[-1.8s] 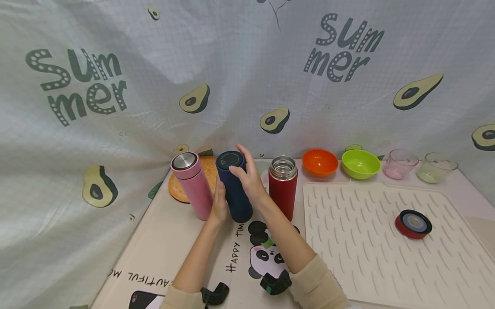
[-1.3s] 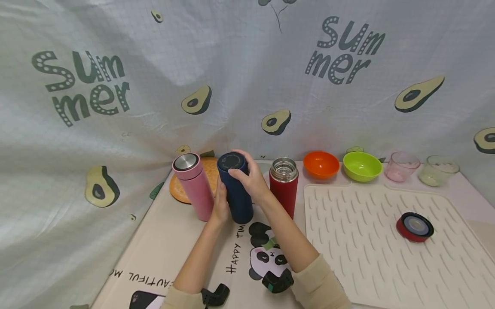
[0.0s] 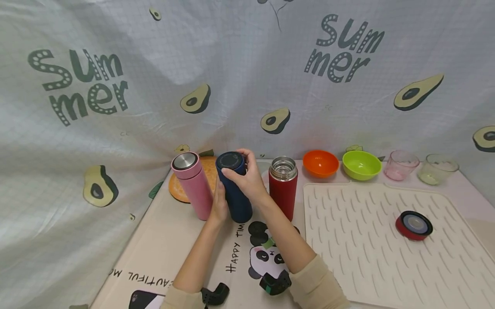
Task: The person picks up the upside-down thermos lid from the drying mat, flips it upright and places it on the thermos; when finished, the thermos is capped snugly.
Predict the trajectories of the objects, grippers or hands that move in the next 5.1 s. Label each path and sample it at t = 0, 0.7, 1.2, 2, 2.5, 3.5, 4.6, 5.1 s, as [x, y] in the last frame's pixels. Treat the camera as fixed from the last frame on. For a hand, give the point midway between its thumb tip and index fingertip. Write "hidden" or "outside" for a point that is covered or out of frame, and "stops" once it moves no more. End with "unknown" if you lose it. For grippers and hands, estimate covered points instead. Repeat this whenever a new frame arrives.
left hand: [218, 173] [217, 173] [215, 174] [218, 170] [216, 164] [233, 209] [244, 224] [249, 230]
right hand: [228, 159] [224, 161] [223, 162] [226, 159] [237, 163] [416, 210] [410, 218] [410, 218]

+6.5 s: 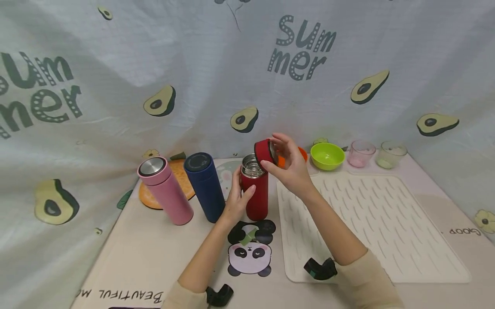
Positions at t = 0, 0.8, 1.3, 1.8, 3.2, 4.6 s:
red thermos lid with steel top: [266, 153] [254, 158] [254, 160] [254, 162] [252, 162] [257, 159]
right hand: [265, 150] [248, 156] stops

